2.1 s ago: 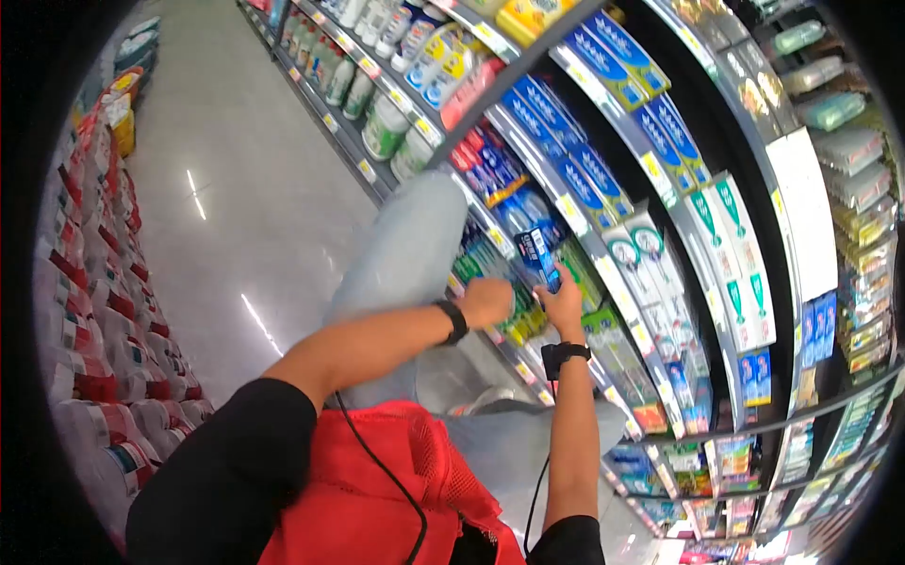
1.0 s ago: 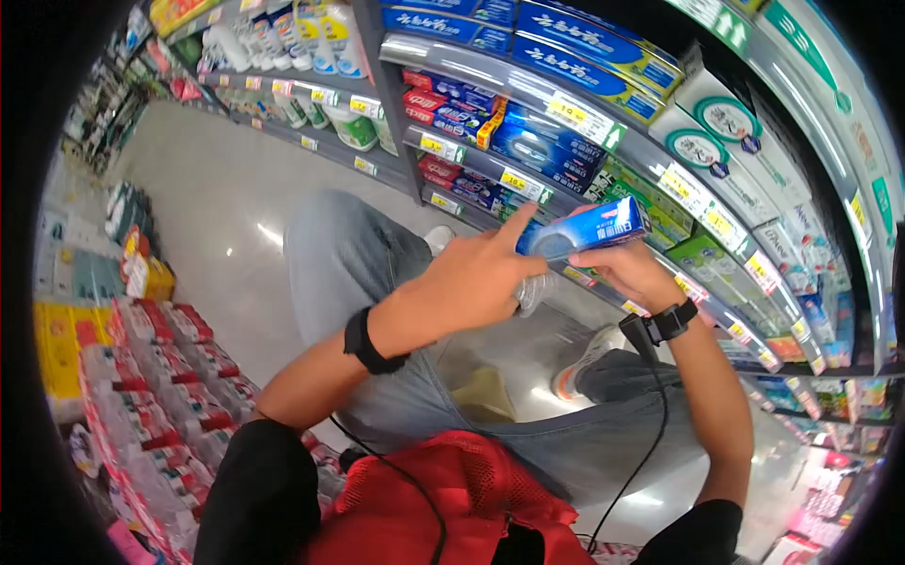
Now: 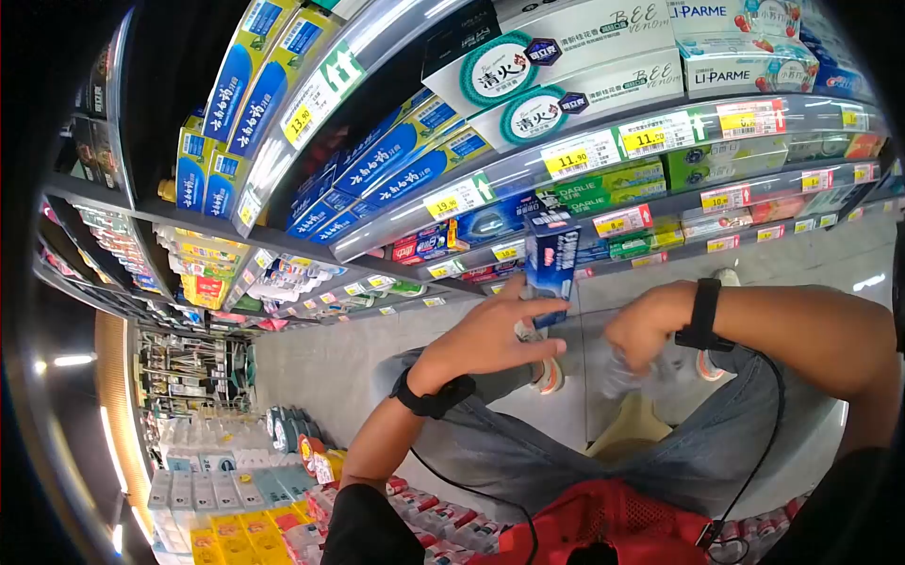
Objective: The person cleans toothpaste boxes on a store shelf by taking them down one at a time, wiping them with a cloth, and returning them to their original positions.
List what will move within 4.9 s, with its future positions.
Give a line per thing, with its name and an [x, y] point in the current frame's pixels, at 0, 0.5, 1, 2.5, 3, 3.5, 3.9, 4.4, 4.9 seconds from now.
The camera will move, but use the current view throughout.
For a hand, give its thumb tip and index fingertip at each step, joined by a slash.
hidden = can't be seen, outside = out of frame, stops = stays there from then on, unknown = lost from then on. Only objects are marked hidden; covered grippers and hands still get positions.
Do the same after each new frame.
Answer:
dark blue toothpaste box: [552, 266] [484, 224] [505, 208] [500, 202] [511, 200] [516, 200] [477, 214] stops
grey striped cloth: [631, 373] [645, 375] [649, 373] [631, 357] [621, 344] [617, 357] [625, 327] [617, 355] [652, 353]
left hand: [551, 351]/[564, 311] [445, 257]/[462, 250] [470, 230]/[476, 205] [480, 235]/[460, 211] [505, 229]/[479, 186] [521, 222]/[496, 180] [530, 255]/[528, 238] [509, 306]/[506, 299] [407, 241]/[392, 221]
right hand: [637, 378]/[629, 358] [665, 369]/[648, 360] [661, 360]/[643, 358] [647, 340]/[632, 341] [635, 348]/[640, 333] [600, 353]/[627, 332] [629, 335]/[643, 311] [647, 352]/[643, 342] [660, 339]/[647, 335]

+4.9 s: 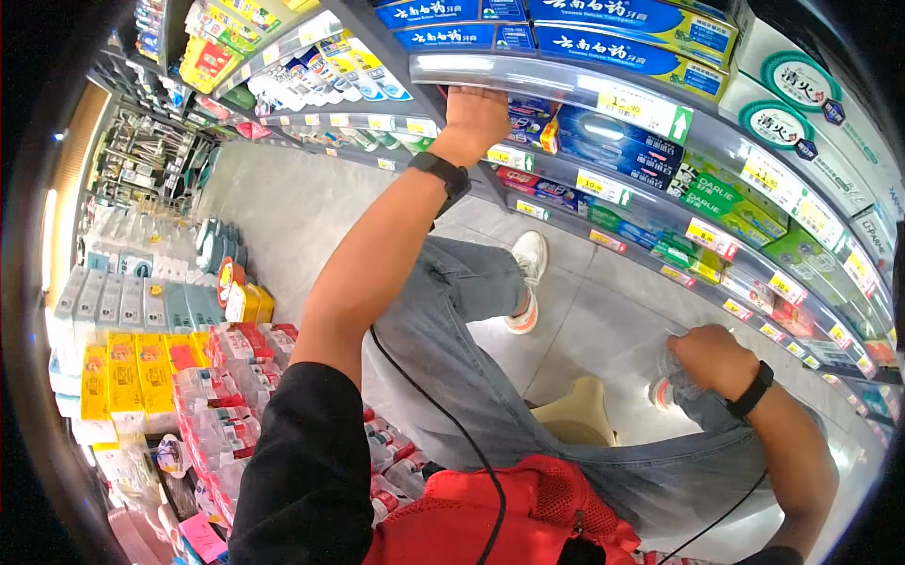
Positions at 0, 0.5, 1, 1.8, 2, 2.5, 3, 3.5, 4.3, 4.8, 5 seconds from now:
grey striped cloth: [679, 370] [676, 359] [670, 322] [701, 289] [780, 365] [703, 321] [679, 328] [645, 307] [692, 282] [722, 277] [768, 278]
red and blue toothpaste box with yellow end: [523, 107] [522, 108] [522, 126] [664, 196] [663, 220] [658, 229] [668, 251] [658, 224] [740, 258] [728, 281] [726, 283]
left hand: [497, 105]/[493, 76] [507, 97]/[512, 72] [504, 134]/[518, 114] [668, 202]/[660, 144] [666, 233]/[666, 181] [657, 248]/[658, 209] [673, 264]/[676, 231] [661, 220]/[654, 189] [668, 314]/[674, 259] [658, 308]/[680, 252] [660, 308]/[681, 252]
right hand: [692, 363]/[683, 352] [692, 354]/[690, 346] [689, 336]/[686, 316] [746, 271]/[695, 248] [793, 315]/[772, 308] [716, 291]/[709, 276] [659, 294]/[673, 261] [632, 308]/[645, 281] [716, 277]/[705, 259] [751, 275]/[740, 256] [795, 283]/[780, 260]

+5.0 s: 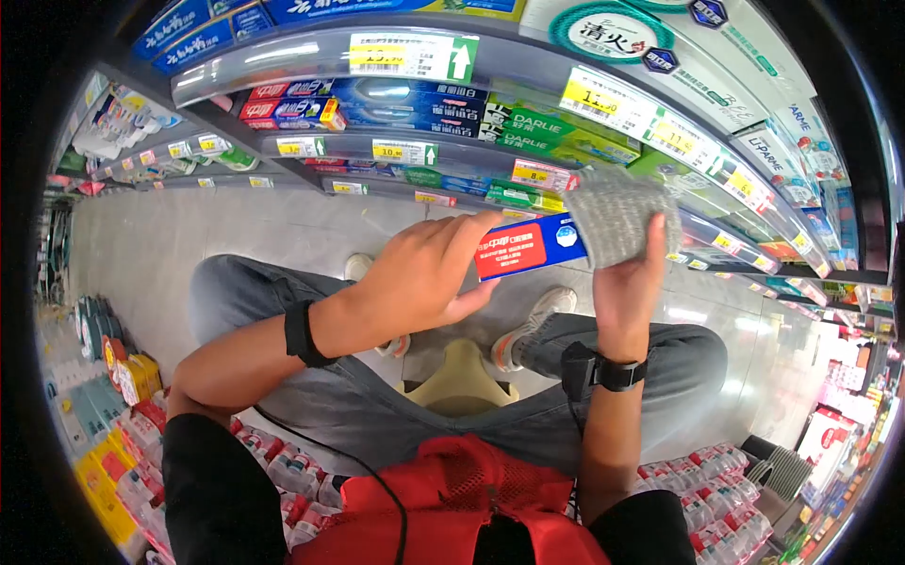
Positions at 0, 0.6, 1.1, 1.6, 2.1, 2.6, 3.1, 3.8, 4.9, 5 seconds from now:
grey striped cloth: [622, 215] [549, 226] [650, 214] [598, 210] [626, 216] [561, 209] [551, 216] [521, 224] [499, 235] [499, 235]
red and blue toothpaste box with yellow end: [563, 237] [568, 222] [579, 243] [526, 236] [415, 259] [273, 121] [245, 116] [288, 94] stops
left hand: [485, 282]/[492, 215] [493, 287]/[489, 232] [495, 261]/[510, 244] [483, 248]/[476, 242] [368, 250]/[386, 217] [235, 142]/[233, 105] [215, 153]/[206, 125] [252, 116]/[253, 97] [455, 118]/[452, 78] [456, 115]/[449, 79]
right hand: [660, 216]/[635, 191] [548, 246]/[551, 207] [685, 231]/[659, 194] [616, 220]/[594, 192] [660, 215]/[640, 193] [595, 197]/[571, 184] [580, 203]/[566, 194] [542, 209]/[532, 200] [510, 222]/[504, 216] [510, 224]/[505, 215]

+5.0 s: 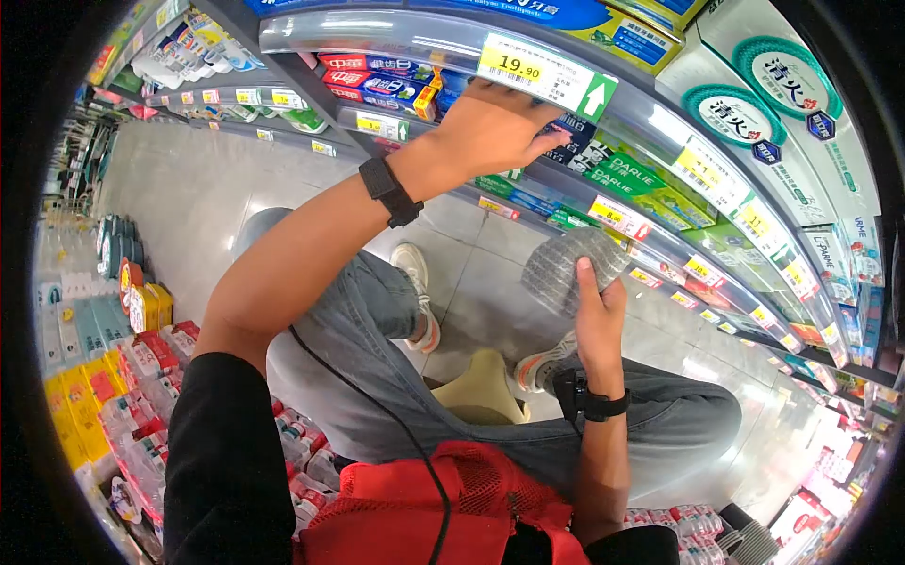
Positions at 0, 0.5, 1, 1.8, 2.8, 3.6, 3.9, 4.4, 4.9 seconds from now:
grey striped cloth: [571, 268] [565, 272] [565, 290] [676, 350] [655, 302] [630, 290] [622, 284] [614, 280] [621, 287]
left hand: [559, 141]/[560, 103] [564, 138]/[557, 101] [510, 152]/[521, 131] [439, 206]/[438, 192] [502, 190]/[506, 175] [434, 195]/[439, 159] [442, 189]/[453, 163] [454, 186]/[460, 164] [454, 178]/[461, 155]
right hand: [585, 261]/[579, 249] [578, 263]/[575, 251] [612, 261]/[577, 251] [690, 309]/[689, 309] [672, 304]/[672, 283] [653, 302]/[639, 271] [643, 300]/[628, 271] [636, 295]/[621, 269] [640, 303]/[629, 271]

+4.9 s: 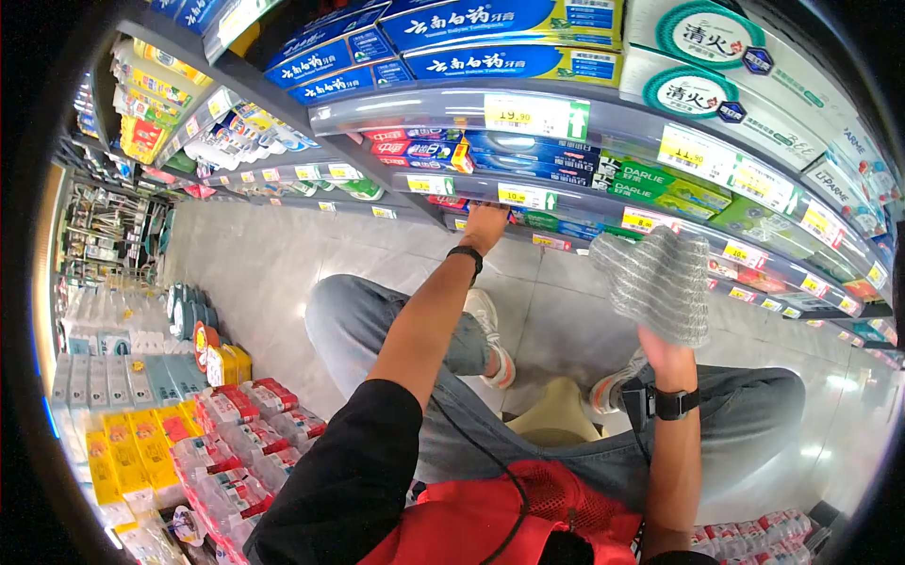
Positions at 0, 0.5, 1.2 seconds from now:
grey striped cloth: [658, 282] [652, 279] [644, 306]
blue and red toothpaste box with white lettering: [498, 213] [475, 211] [560, 292]
left hand: [504, 221]/[506, 199] [471, 216]/[479, 194] [507, 196]/[522, 181]
right hand: [677, 293]/[663, 267] [673, 285]/[657, 261] [634, 280]/[624, 255]

